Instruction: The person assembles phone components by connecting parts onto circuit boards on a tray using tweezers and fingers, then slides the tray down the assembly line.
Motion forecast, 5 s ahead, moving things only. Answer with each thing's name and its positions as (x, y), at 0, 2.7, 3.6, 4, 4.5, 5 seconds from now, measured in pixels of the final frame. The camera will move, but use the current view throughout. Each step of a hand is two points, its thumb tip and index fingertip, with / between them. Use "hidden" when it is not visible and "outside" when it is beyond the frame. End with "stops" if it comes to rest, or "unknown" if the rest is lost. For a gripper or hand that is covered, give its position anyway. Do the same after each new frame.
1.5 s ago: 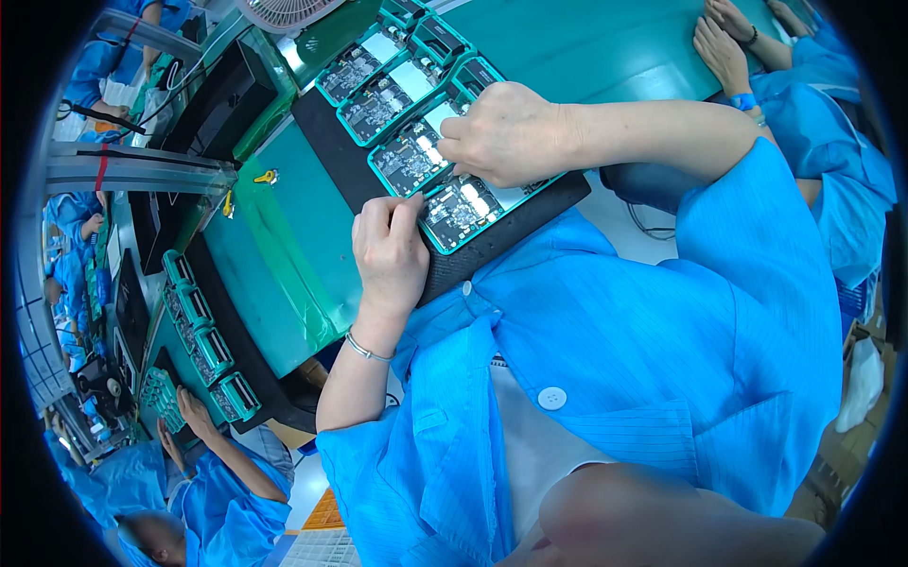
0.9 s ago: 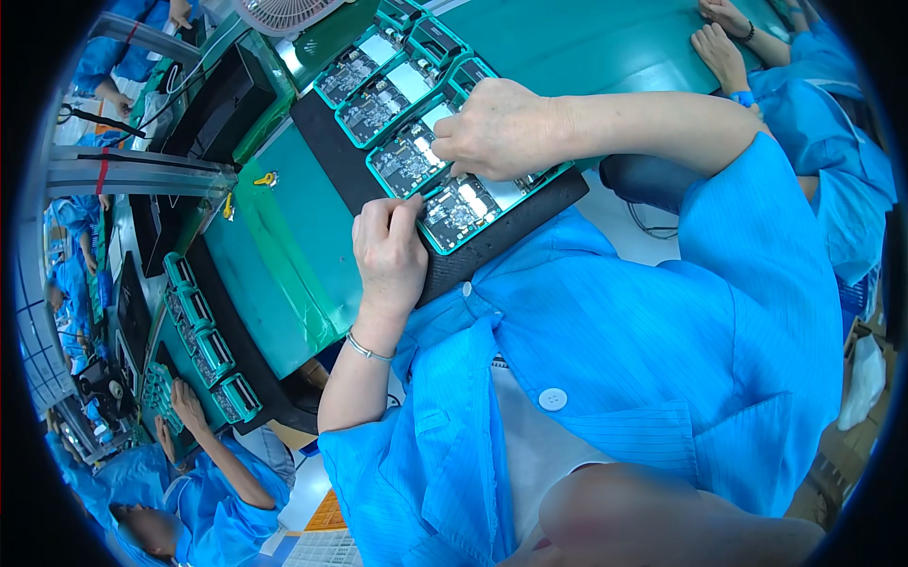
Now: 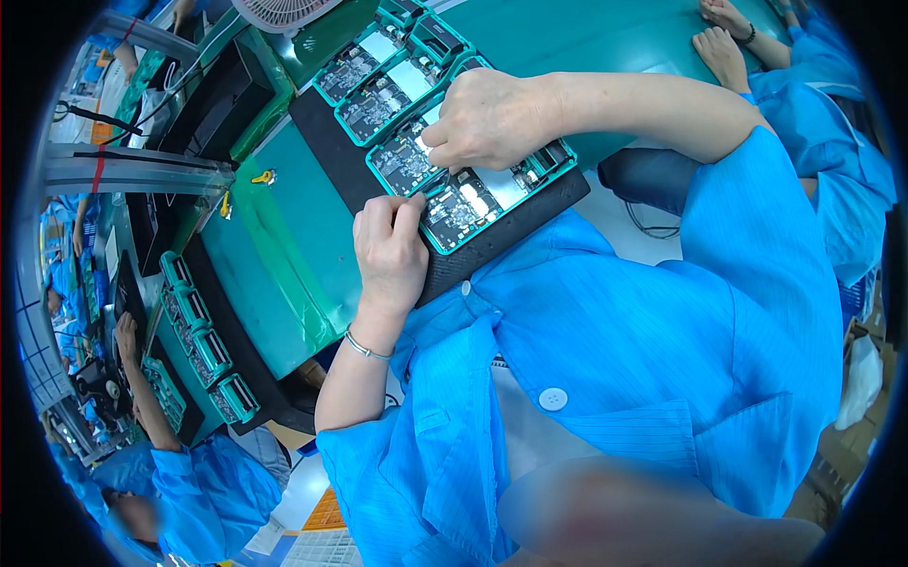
black tray of four green phone housings: (213, 343) (254, 334) (322, 259) (325, 252) stops
metal tweezers: (436, 180) (262, 217) (386, 163) (395, 122) (273, 167) (273, 177)
small green plastic pick: hidden (255, 383) (300, 297) (277, 252) hidden hidden
left hand: (415, 215)/(421, 202) (263, 374)/(258, 370) (316, 289)/(298, 282) (286, 260)/(276, 256) (260, 194)/(259, 186) (263, 202)/(262, 198)
right hand: (460, 168)/(463, 151) (261, 237)/(277, 241) (382, 180)/(396, 188) (384, 139)/(401, 133) (283, 154)/(290, 141) (282, 166)/(285, 152)

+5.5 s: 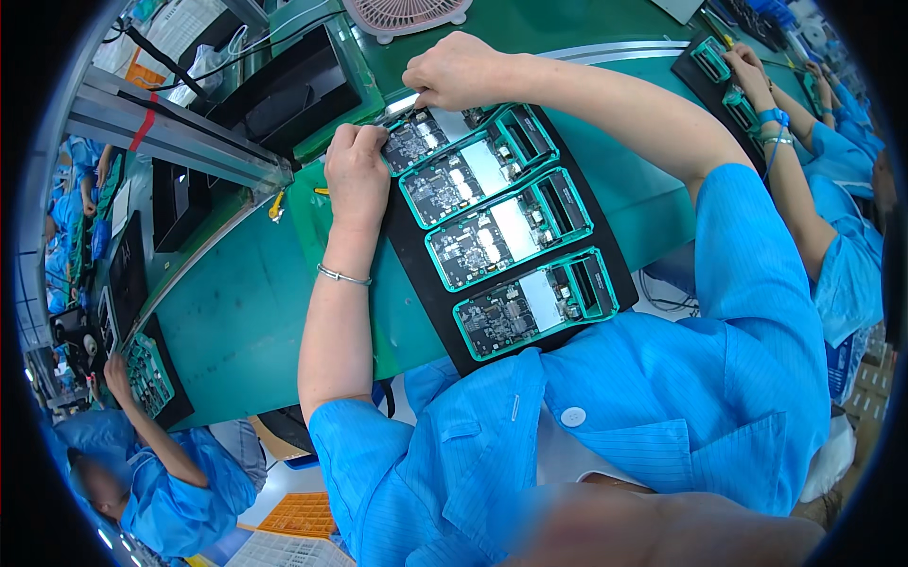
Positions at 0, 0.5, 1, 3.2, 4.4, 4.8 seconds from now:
metal tweezers: (403, 113) (403, 114) (403, 115) (430, 155) stops
left hand: (378, 141)/(382, 135) (377, 139)/(381, 133) (382, 138)/(381, 137) (405, 186)/(408, 180) stops
right hand: (423, 105)/(433, 89) (420, 106)/(427, 90) (422, 107)/(430, 91) (452, 150)/(457, 131) stops

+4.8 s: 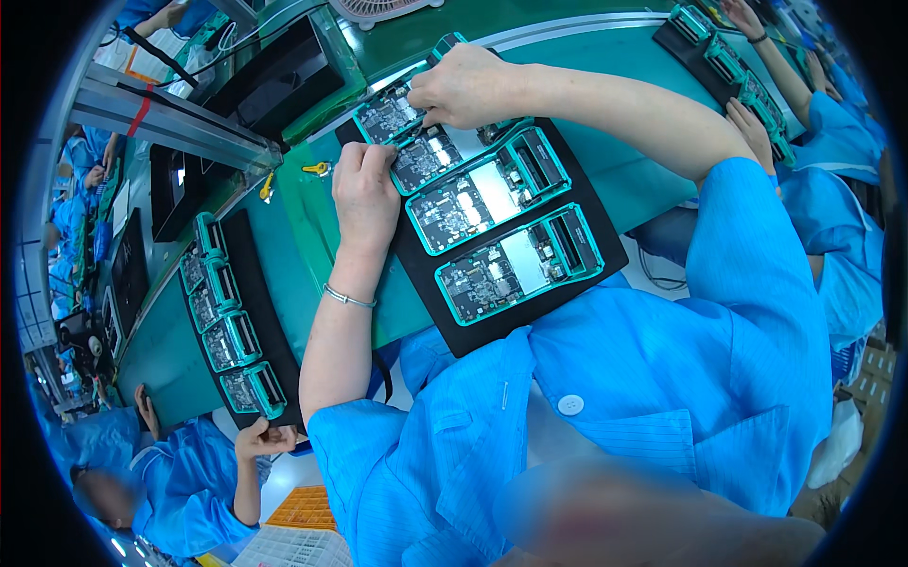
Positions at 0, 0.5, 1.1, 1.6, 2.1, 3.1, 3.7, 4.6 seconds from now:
metal tweezers: (410, 132) (412, 131) (411, 133) (410, 131) (409, 132) (435, 176) (439, 180) (440, 182)
left hand: (387, 159)/(391, 153) (389, 159)/(392, 152) (388, 158)/(391, 153) (390, 157)/(391, 151) (387, 156)/(388, 151) (404, 198)/(405, 192) (411, 211)/(418, 203) (412, 214)/(419, 203)
right hand: (433, 123)/(431, 105) (434, 120)/(435, 103) (431, 123)/(428, 107) (431, 120)/(435, 105) (428, 121)/(431, 106) (460, 161)/(466, 139) (463, 170)/(474, 151) (467, 172)/(470, 152)

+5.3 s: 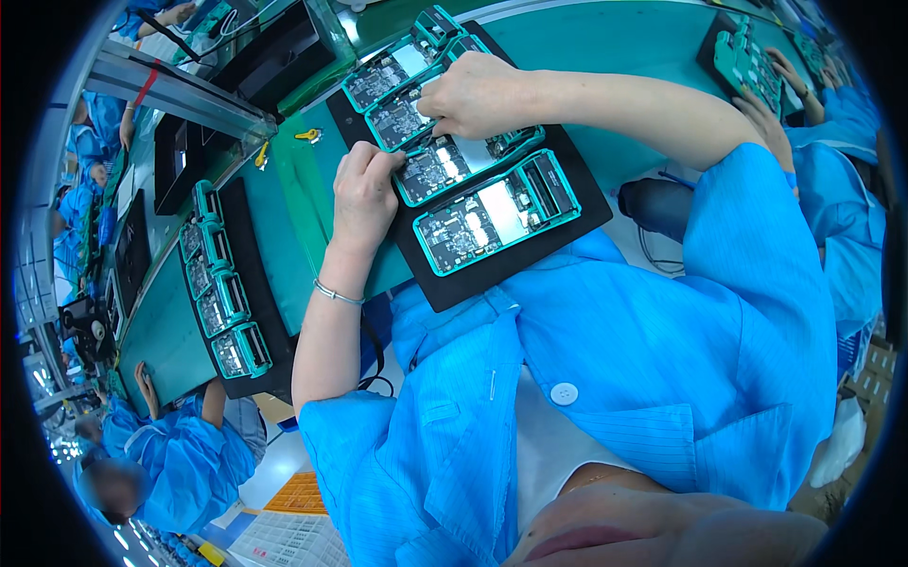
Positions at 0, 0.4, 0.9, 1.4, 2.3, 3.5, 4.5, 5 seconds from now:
black tray of four green phone housings: (464, 156) (464, 156) (464, 156) (464, 156) (464, 156) (551, 118) hidden hidden
metal tweezers: (420, 140) (419, 141) (444, 195) (446, 200) (450, 208) (371, 161) hidden hidden
left hand: (391, 170)/(399, 160) (391, 170)/(400, 162) (410, 224)/(416, 214) (411, 236)/(423, 218) (413, 242)/(427, 225) (499, 162)/(490, 108) (414, 168)/(425, 148) (483, 167)/(489, 151)
right hand: (443, 131)/(446, 113) (441, 131)/(444, 114) (469, 192)/(480, 169) (472, 191)/(481, 168) (472, 200)/(468, 178) (372, 167)/(378, 143) (70, 222)/(97, 251) (136, 82)/(157, 126)

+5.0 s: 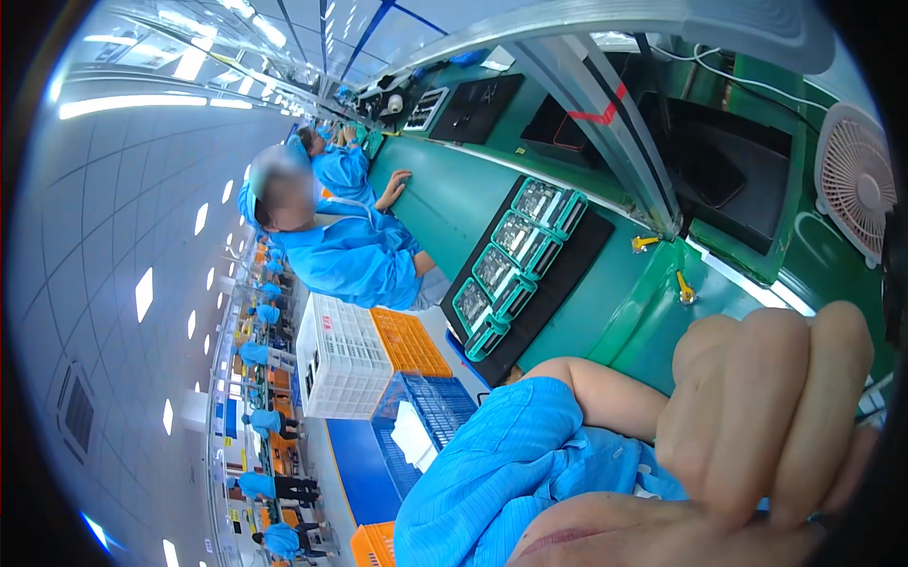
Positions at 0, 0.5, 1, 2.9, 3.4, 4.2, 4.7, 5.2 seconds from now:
black tray of four green phone housings: (522, 272) (522, 272) (522, 272) (700, 445) (677, 421) stops
metal tweezers: hidden (520, 222) hidden (830, 374) (747, 248) (740, 245) stops
left hand: (726, 488)/(746, 477) (734, 494)/(752, 485) (606, 383)/(612, 370) (692, 282)/(692, 265) (722, 243)/(724, 241) (712, 244)/(714, 244) stops
right hand: (593, 154)/(575, 302) (494, 197)/(503, 252) (654, 286)/(643, 304) (822, 393)/(822, 388) (762, 256)/(772, 255) (752, 254)/(764, 249) (756, 256)/(765, 251) (753, 262)/(763, 257)

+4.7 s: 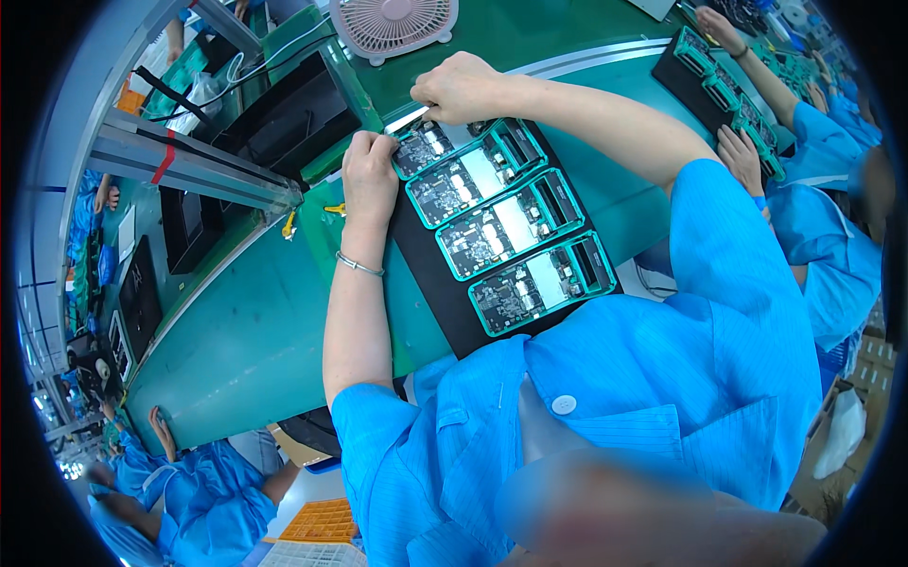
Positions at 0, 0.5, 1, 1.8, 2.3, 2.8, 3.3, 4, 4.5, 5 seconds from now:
metal tweezers: (413, 122) (411, 123) (430, 162) (431, 172) (432, 171) (452, 205) (461, 221) stops
left hand: (390, 150)/(391, 145) (390, 148)/(387, 146) (406, 184)/(403, 181) (410, 195)/(410, 192) (412, 196)/(412, 191) (419, 225)/(418, 223) (432, 248)/(434, 244) (432, 251)/(438, 245) stops
right hand: (431, 113)/(435, 101) (432, 116)/(436, 104) (454, 153)/(468, 128) (453, 164)/(461, 143) (455, 163)/(459, 143) (472, 185)/(483, 159) (488, 211)/(502, 186) (490, 213)/(491, 191) (494, 213)/(493, 192) (492, 213)/(501, 193)

